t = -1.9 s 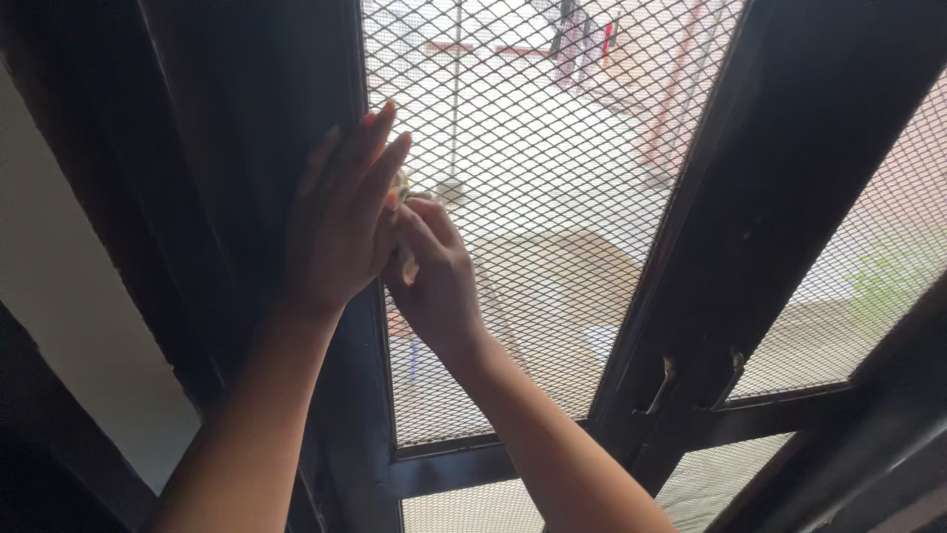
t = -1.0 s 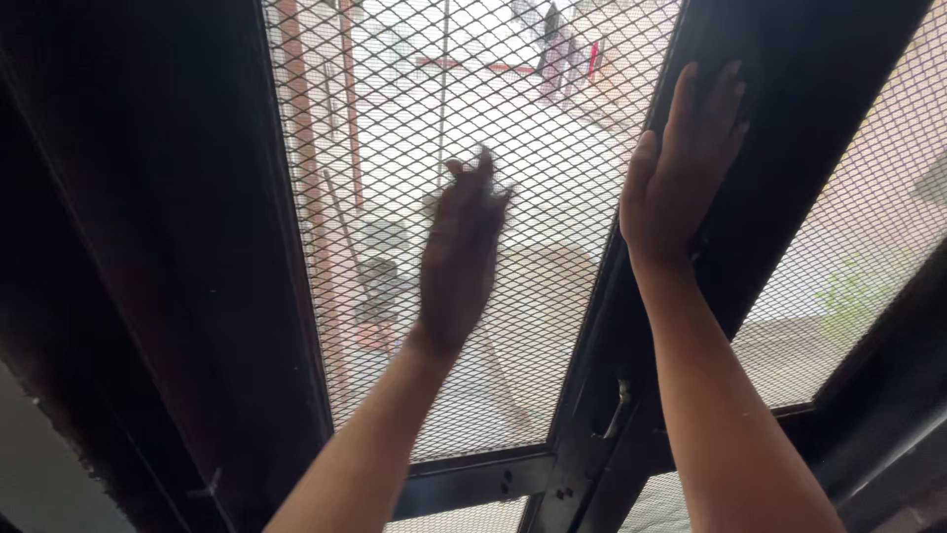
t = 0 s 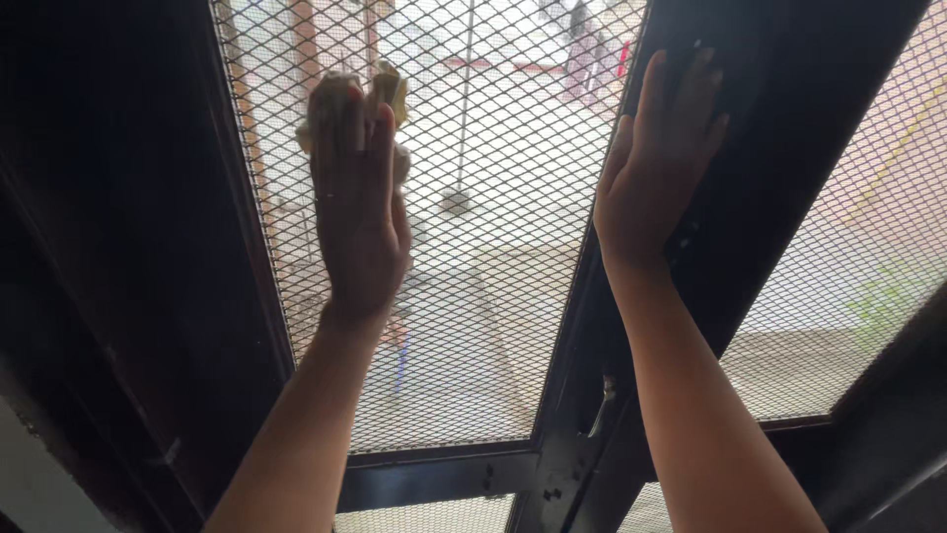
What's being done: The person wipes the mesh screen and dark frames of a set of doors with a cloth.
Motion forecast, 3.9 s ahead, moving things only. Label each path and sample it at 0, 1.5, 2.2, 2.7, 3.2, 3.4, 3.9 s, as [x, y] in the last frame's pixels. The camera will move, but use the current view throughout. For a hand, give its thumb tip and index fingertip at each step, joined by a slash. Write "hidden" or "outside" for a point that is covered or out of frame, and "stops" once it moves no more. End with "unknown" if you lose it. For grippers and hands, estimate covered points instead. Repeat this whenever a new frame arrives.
crumpled pale yellow cloth: [358, 110] [437, 88] [613, 149] [285, 80] [559, 83] [570, 70] outside
left hand: [384, 154]/[365, 102] [452, 134]/[450, 102] [591, 181]/[606, 159] [296, 84]/[294, 55] [569, 108]/[577, 74] [575, 82]/[570, 32] [265, 8]/outside
right hand: [627, 112]/[662, 57] [632, 141]/[664, 88] [606, 142]/[652, 88] [626, 144]/[653, 91] [598, 41]/outside [600, 50]/outside [566, 55]/outside

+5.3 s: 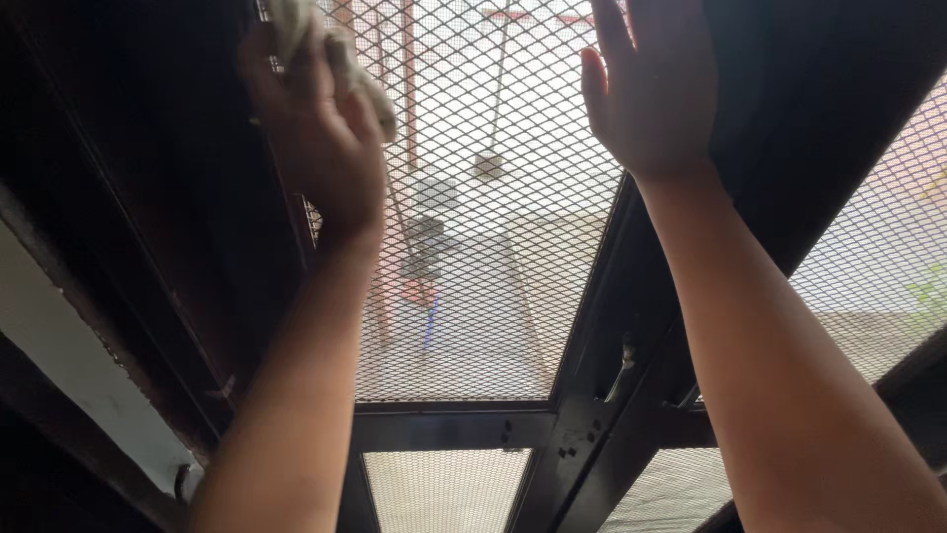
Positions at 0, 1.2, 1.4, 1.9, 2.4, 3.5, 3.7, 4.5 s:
crumpled pale yellow cloth: [333, 67] hidden hidden outside [559, 59] outside outside [470, 33]
left hand: [348, 59]/[331, 15] outside/[485, 25] [603, 15]/[612, 4] [459, 3]/outside [550, 105]/[572, 53] [583, 19]/outside outside [373, 118]/[384, 42]
right hand: [600, 56]/outside [605, 64]/[611, 5] [596, 54]/[613, 4] [603, 61]/outside [602, 54]/outside [626, 54]/outside [620, 65]/outside [475, 42]/[446, 23]

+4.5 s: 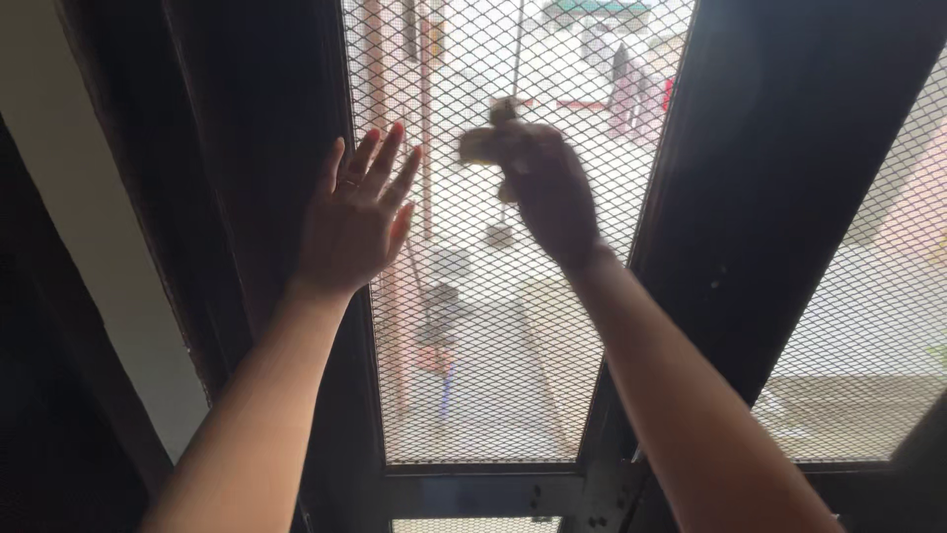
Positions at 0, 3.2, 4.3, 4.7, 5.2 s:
crumpled pale yellow cloth: [493, 136] hidden outside [307, 77] outside
left hand: [410, 203]/[421, 145] [375, 206]/[379, 151] [413, 198]/[411, 132] [418, 206]/[409, 152] [415, 202]/[411, 140]
right hand: [497, 143]/[473, 130] [569, 16]/[570, 24] [678, 2]/outside [331, 107]/[285, 67] outside

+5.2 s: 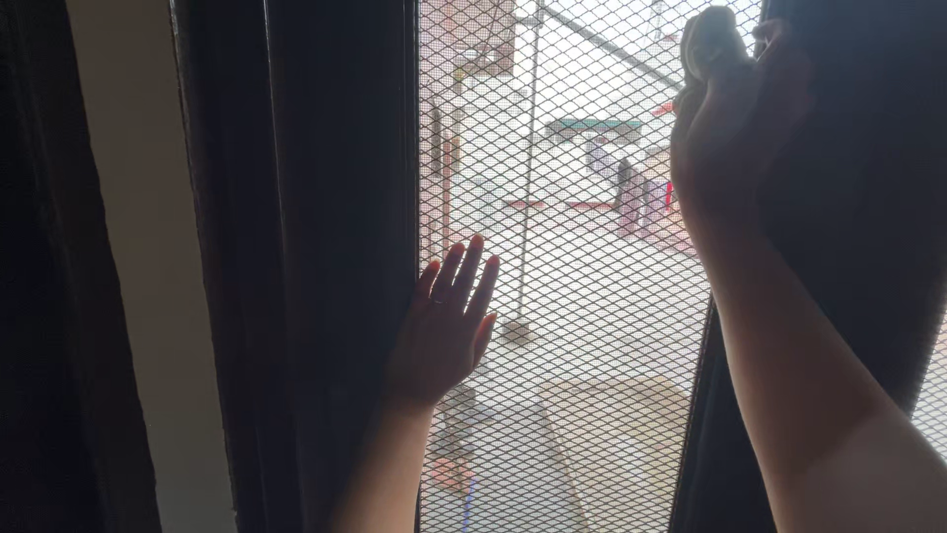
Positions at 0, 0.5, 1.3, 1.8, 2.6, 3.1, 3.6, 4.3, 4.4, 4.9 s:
crumpled pale yellow cloth: [716, 50] [524, 80] outside [367, 228] [723, 139] [453, 248] [696, 239] [511, 332] [570, 324] [475, 376]
left hand: [494, 309]/[493, 253] [495, 312]/[496, 257] [499, 307]/[495, 250] [510, 350]/[519, 296] [480, 302]/[484, 252] [452, 283]/[440, 237] [487, 307]/[495, 258] [480, 444]/[468, 393] [486, 450]/[477, 397] [476, 461]/[452, 406]
right hand: [701, 51]/[714, 35] [530, 94]/[510, 97] [713, 23]/[693, 11] [396, 240]/[362, 217] [680, 179]/[734, 117] [456, 309]/[456, 260] [714, 272]/[713, 252] [537, 354]/[528, 339] [597, 342]/[598, 327] [500, 405]/[497, 389]

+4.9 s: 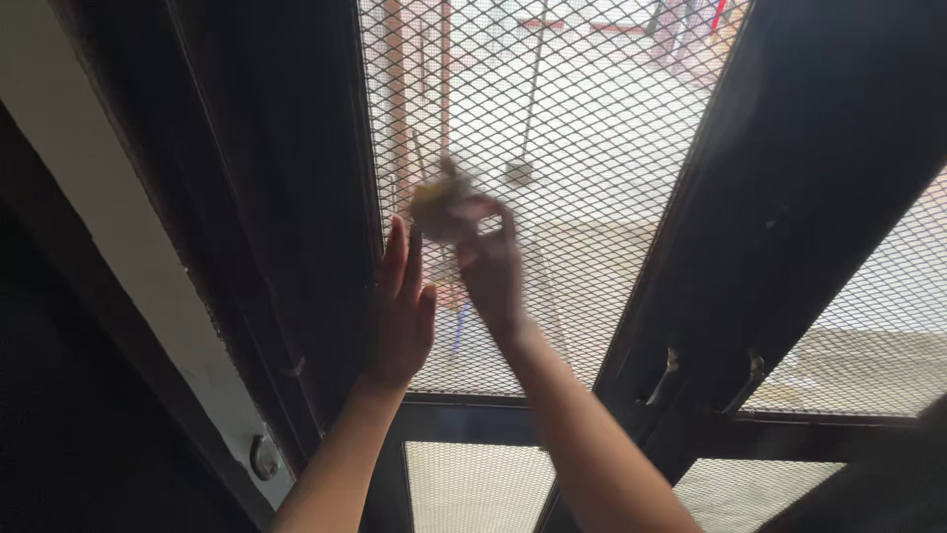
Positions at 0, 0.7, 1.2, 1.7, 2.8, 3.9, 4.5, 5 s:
crumpled pale yellow cloth: [442, 204] [609, 221] [475, 234] [639, 243] [612, 295] [391, 347] [455, 418] [626, 193]
left hand: [435, 282]/[413, 228] [441, 320]/[433, 270] [419, 337]/[404, 290] [417, 339]/[404, 291] [396, 352]/[396, 299] [376, 377]/[374, 329] [413, 395]/[419, 342] [480, 264]/[491, 215]
right hand: [467, 236]/[464, 219] [593, 245]/[606, 227] [461, 269]/[469, 244] [620, 271]/[641, 252] [602, 310]/[617, 310] [402, 399]/[385, 376] [478, 422]/[465, 414] [620, 227]/[630, 202]

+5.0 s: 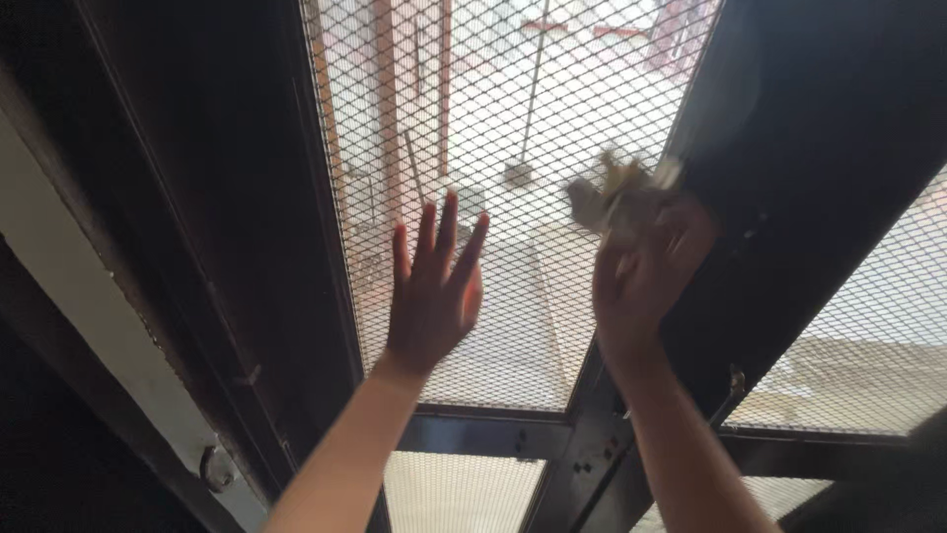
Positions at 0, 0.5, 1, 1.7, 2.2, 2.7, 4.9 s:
crumpled pale yellow cloth: [621, 195] hidden hidden hidden [347, 357] hidden hidden
left hand: [471, 264]/[482, 213] [496, 51]/outside outside [441, 35]/outside [397, 204]/[400, 138] outside outside
right hand: [615, 230]/[626, 204] [468, 121]/[452, 90] outside outside [360, 374]/[340, 353] outside unknown

